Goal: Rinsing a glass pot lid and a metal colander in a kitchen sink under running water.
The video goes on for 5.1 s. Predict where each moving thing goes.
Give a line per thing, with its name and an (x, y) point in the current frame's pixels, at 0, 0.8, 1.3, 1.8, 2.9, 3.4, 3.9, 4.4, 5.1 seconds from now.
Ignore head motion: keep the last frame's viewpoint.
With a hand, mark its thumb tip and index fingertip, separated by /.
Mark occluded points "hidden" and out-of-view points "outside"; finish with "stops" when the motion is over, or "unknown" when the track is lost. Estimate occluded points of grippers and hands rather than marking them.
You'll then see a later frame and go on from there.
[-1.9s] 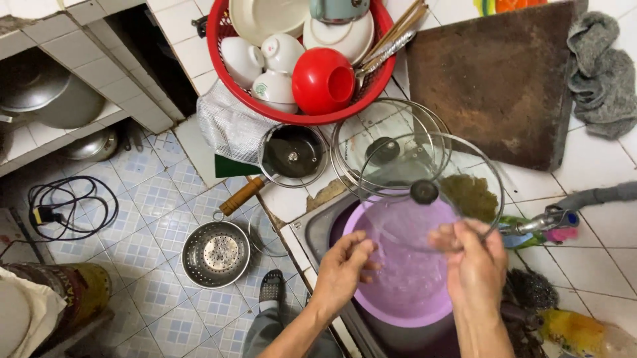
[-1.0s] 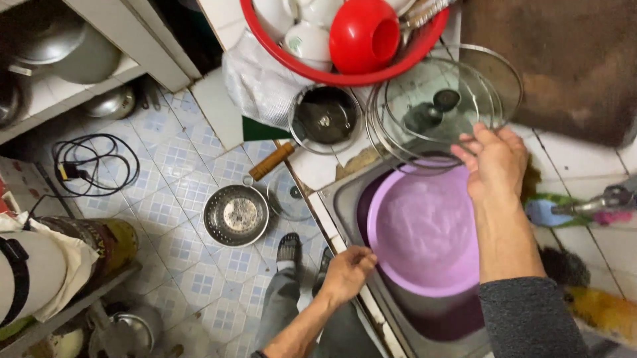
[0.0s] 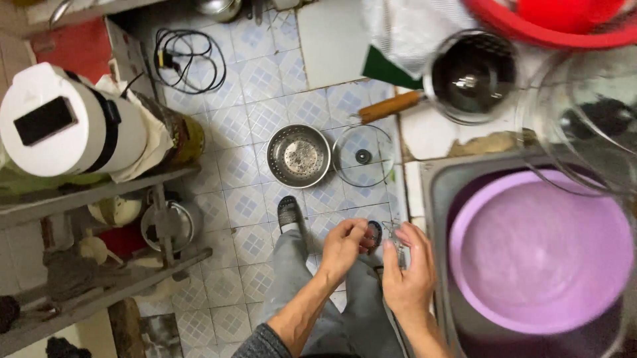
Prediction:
large glass lid with big black knob: (363, 156) (363, 156) (363, 156) (360, 150) (343, 233) (483, 270) (510, 257) (518, 263) (582, 300)
left hand: (364, 224)/(369, 225) (311, 221)/(315, 221) unknown
right hand: (389, 243)/(404, 225) (351, 190)/(355, 194) (358, 182)/(361, 186) (359, 172)/(364, 170) (438, 267)/(423, 258) (533, 245)/(536, 246) (548, 249)/(553, 245) (563, 253)/(551, 260) outside

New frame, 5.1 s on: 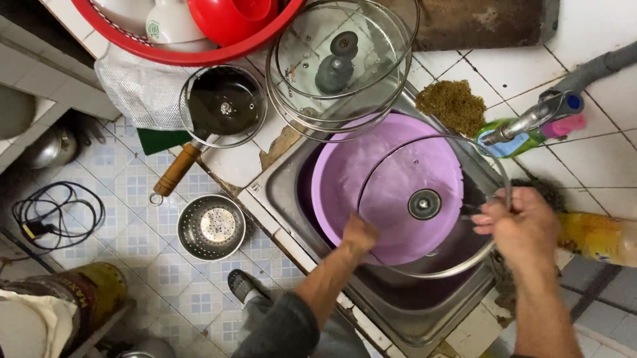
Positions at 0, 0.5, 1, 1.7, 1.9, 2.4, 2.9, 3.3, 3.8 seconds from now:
large glass lid with big black knob: (432, 206) (402, 194) (378, 195) (418, 194) (429, 205) (409, 228) (400, 243) (401, 208) (368, 181)
left hand: (371, 225)/(360, 220) (354, 206)/(355, 211) (327, 217)/(329, 223) (348, 218)/(352, 210) (356, 212)/(363, 219) (349, 238)/(343, 222) (392, 310)/(371, 254) (388, 263)/(395, 253) (373, 223)/(362, 245)
right hand: (489, 205)/(493, 196) (466, 206)/(468, 197) (436, 187)/(438, 188) (483, 197)/(488, 195) (493, 208)/(501, 199) (472, 219)/(473, 196) (457, 224)/(456, 201) (468, 146)/(446, 164) (428, 187)/(414, 182)

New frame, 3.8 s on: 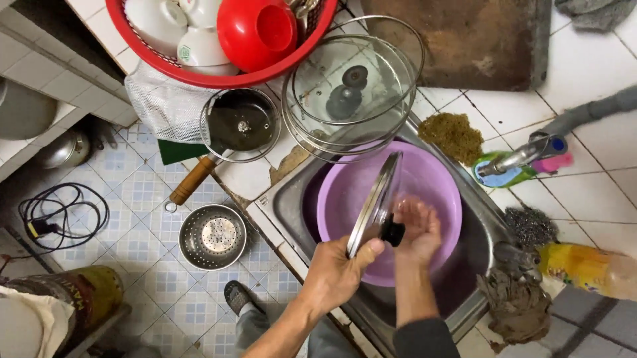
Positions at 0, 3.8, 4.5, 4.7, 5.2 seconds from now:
large glass lid with big black knob: (376, 207) (75, 329) (152, 289) (140, 289) (130, 290)
perforated metal colander: (213, 237) (349, 299) (368, 248) (374, 229) (369, 215)
left hand: (381, 246)/(369, 267) outside (47, 348)/(102, 305) (33, 346)/(84, 309) (50, 331)/(58, 345)
right hand: (430, 214)/(417, 208) (409, 330)/(417, 309) (434, 272)/(422, 263) (391, 259)/(410, 241) (342, 216)/(364, 199)

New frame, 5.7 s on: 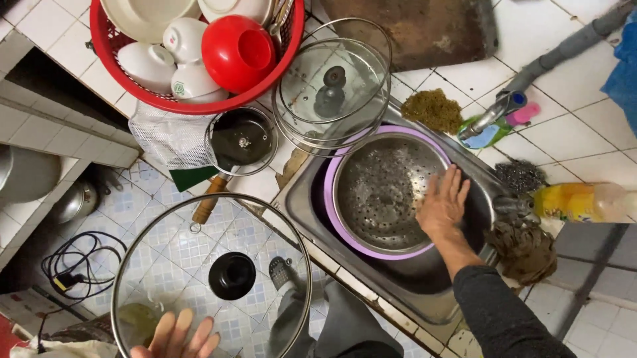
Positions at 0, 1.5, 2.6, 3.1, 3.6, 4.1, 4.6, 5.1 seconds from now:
large glass lid with big black knob: (213, 288) (218, 292) (267, 275) (285, 269) (283, 271) (273, 282) (241, 298) (186, 321)
perforated metal colander: (392, 193) (388, 210) (483, 226) (480, 263) (452, 282) (455, 291) stops
left hand: (138, 354)/(166, 337) (139, 349)/(177, 312) (199, 309)/(234, 280) (222, 294)/(252, 269) (222, 294)/(251, 269) (212, 305)/(243, 278) (161, 341)/(202, 303) outside/(145, 330)
right hand: (419, 204)/(438, 174) (429, 253)/(433, 233) (545, 287)/(529, 251) (521, 338)/(516, 328) (457, 354)/(449, 350) (428, 311)/(434, 278) (295, 189)/(297, 183) (263, 162)/(270, 162)

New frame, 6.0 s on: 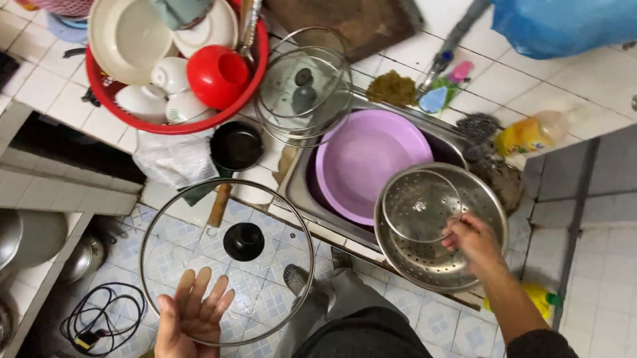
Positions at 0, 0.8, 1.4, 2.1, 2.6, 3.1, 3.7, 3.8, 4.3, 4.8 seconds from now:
glass lid with small dark knob: (304, 80) (304, 80) (304, 80) (338, 108) (362, 138) (385, 159) (414, 171) (401, 176) (346, 180) (311, 191)
large glass lid with big black knob: (227, 261) (271, 249) (230, 263) (210, 244) (227, 229) (218, 234) (240, 221) (249, 218) (284, 212) (296, 210)
left hand: (161, 299)/(193, 275) (213, 284)/(237, 261) (166, 301)/(198, 273) (146, 272)/(182, 250) (163, 247)/(198, 233) (157, 253)/(190, 238) (182, 237)/(214, 225) (191, 232)/(224, 221) (234, 216)/(262, 208) (240, 215)/(272, 203)
right hand: (447, 223)/(443, 221) (433, 197)/(449, 173) (314, 86)/(323, 95) (359, 134)/(358, 134) (378, 179)/(376, 169) (397, 185)/(396, 183) (435, 206)/(432, 200) (429, 211)/(424, 206) (368, 216)/(368, 211) (325, 226)/(321, 213)

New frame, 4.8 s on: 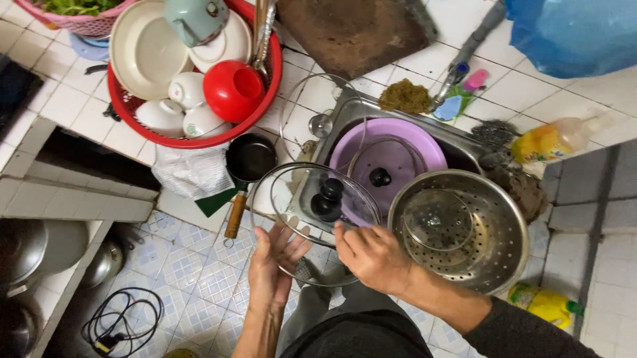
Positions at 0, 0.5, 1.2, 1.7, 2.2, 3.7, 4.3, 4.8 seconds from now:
glass lid with small dark knob: (325, 203) (324, 208) (304, 215) (273, 249) (258, 275) (265, 249) (275, 245) (277, 242)
large glass lid with big black knob: (311, 223) (322, 219) (305, 227) (280, 261) (263, 283) (268, 260) (278, 256) (279, 253)
glass lid with wide steel rim: (384, 174) (384, 174) (384, 174) (384, 174) (380, 173) (487, 189) (474, 214) (477, 225)
left hand: (257, 229)/(287, 215) (269, 233)/(289, 218) (269, 256)/(274, 235) (244, 294)/(247, 276) (233, 322)/(234, 304) (236, 293)/(240, 271) (245, 283)/(250, 265) (248, 279)/(252, 261)
right hand: (341, 239)/(336, 227) (322, 246)/(317, 238) (334, 261)/(335, 244) (389, 154)/(386, 127) (386, 152)/(382, 136) (532, 210)/(537, 230) (506, 220)/(520, 224) (516, 239)/(534, 225)

